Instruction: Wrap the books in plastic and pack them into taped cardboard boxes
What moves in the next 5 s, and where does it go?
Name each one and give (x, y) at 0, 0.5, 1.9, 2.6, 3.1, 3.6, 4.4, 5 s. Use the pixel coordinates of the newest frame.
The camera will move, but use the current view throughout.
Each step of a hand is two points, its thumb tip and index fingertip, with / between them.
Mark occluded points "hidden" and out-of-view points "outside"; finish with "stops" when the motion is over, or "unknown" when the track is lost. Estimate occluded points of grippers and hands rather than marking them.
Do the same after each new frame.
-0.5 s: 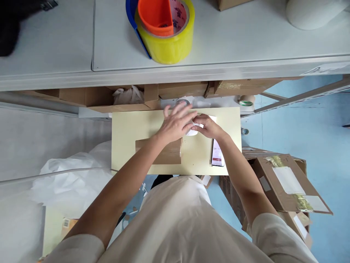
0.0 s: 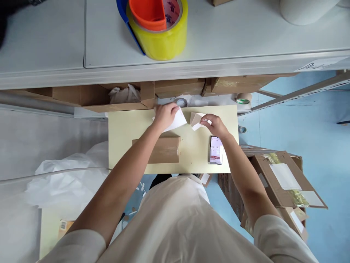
white adhesive label: (176, 119) (174, 137) (81, 233) (99, 234) (142, 196) (161, 199) (143, 183) (154, 175)
label backing paper: hidden hidden hidden (88, 223) (109, 173) hidden hidden hidden
left hand: (177, 108)/(178, 111) (173, 124)/(176, 125) (87, 258)/(98, 249) (82, 226)/(80, 229) (85, 169)/(87, 170) unknown
right hand: (201, 122)/(200, 124) (178, 141)/(181, 124) (88, 261)/(90, 251) (109, 249)/(118, 241) (155, 218)/(160, 216) (165, 211)/(169, 208) (159, 191)/(167, 177) (167, 172)/(171, 171)

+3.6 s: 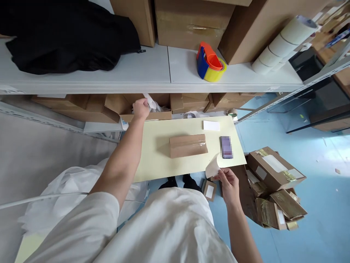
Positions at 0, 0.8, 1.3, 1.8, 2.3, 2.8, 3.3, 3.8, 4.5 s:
small taped cardboard box: (188, 145) (188, 145) (188, 145) (188, 145) (188, 145) (188, 145) (190, 148) (241, 173) outside
white adhesive label: (212, 167) (203, 152) (197, 157) (189, 145) (190, 144) (189, 147) (192, 148) (239, 173) hidden
right hand: (220, 170)/(219, 173) (216, 154)/(216, 147) (208, 151)/(207, 154) (200, 142)/(200, 137) (194, 148)/(193, 140) (192, 159)/(196, 146) (208, 150)/(208, 146) (263, 187)/(257, 180) (306, 223)/(316, 224)

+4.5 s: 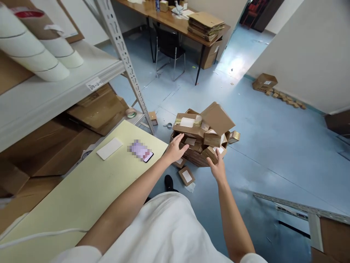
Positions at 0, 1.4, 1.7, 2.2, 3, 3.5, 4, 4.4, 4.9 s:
left hand: (188, 144)/(186, 134) (82, 223)/(81, 220) outside outside outside outside unknown
right hand: (209, 158)/(217, 148) (112, 177)/(111, 171) (38, 260)/(16, 259) outside outside outside outside outside unknown

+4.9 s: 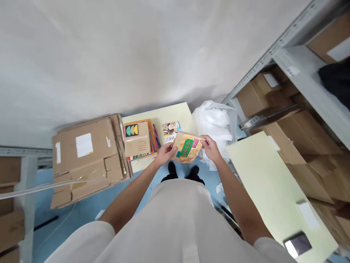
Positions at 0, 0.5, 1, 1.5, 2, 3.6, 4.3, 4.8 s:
tan book with green title: (187, 148) (253, 170) (299, 200) (309, 198) (326, 208) (347, 223) (321, 195) (284, 170)
left hand: (178, 148)/(177, 148) (243, 173)/(238, 171) (287, 196)/(278, 189) (290, 187)/(281, 184) (309, 194)/(300, 195) (328, 219)/(321, 215) (310, 188)/(300, 184) (275, 166)/(273, 161)
right hand: (201, 141)/(199, 139) (288, 172)/(277, 166) (341, 213)/(328, 208) outside/(338, 213) outside outside outside/(340, 204) (291, 182)/(287, 175)

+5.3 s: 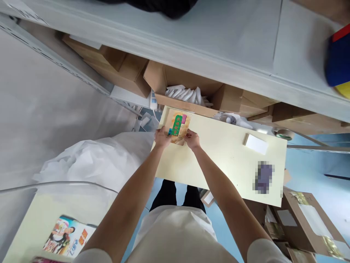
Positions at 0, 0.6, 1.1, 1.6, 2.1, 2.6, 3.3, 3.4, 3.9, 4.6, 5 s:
orange and blue tape dispenser with yellow tape: (339, 62) (339, 62) (339, 62) (339, 59) outside (248, 167) (241, 165) stops
left hand: (171, 136)/(167, 128) (169, 136)/(163, 126) (282, 120)/(284, 107) outside outside (251, 181)/(245, 167) (242, 179)/(237, 168) (240, 179)/(235, 168) (193, 173)/(189, 167) (110, 195)/(113, 192) (80, 218)/(86, 209)
right hand: (185, 137)/(182, 131) (186, 137)/(188, 130) outside outside outside (254, 181)/(259, 171) (246, 178)/(250, 170) (249, 179)/(254, 171) (224, 174)/(222, 163) (116, 190)/(112, 189) (76, 206)/(72, 207)

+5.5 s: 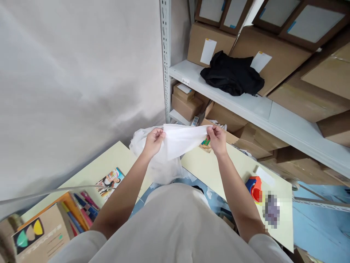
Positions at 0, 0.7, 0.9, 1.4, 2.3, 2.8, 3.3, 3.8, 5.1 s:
tan book with green title: (206, 143) (206, 143) (206, 143) (206, 143) (206, 143) (206, 143) (207, 140) (223, 159) (228, 179)
translucent white plastic sheet: (183, 140) (224, 151) (232, 154) (245, 165) (223, 169) (215, 168) (211, 161) stops
left hand: (163, 133)/(162, 133) (214, 153)/(213, 157) (222, 151)/(221, 153) (220, 140)/(215, 143) (200, 153)/(199, 147) (203, 172)/(205, 160) (200, 142)/(199, 142) (215, 164)/(214, 162) (224, 189)/(225, 181)
right hand: (209, 127)/(208, 130) (227, 159)/(225, 164) (238, 162)/(235, 164) (271, 171)/(267, 173) (245, 178)/(244, 171) (220, 181)/(229, 175) (212, 145)/(210, 145) (232, 171)/(231, 168) (237, 186)/(239, 188)

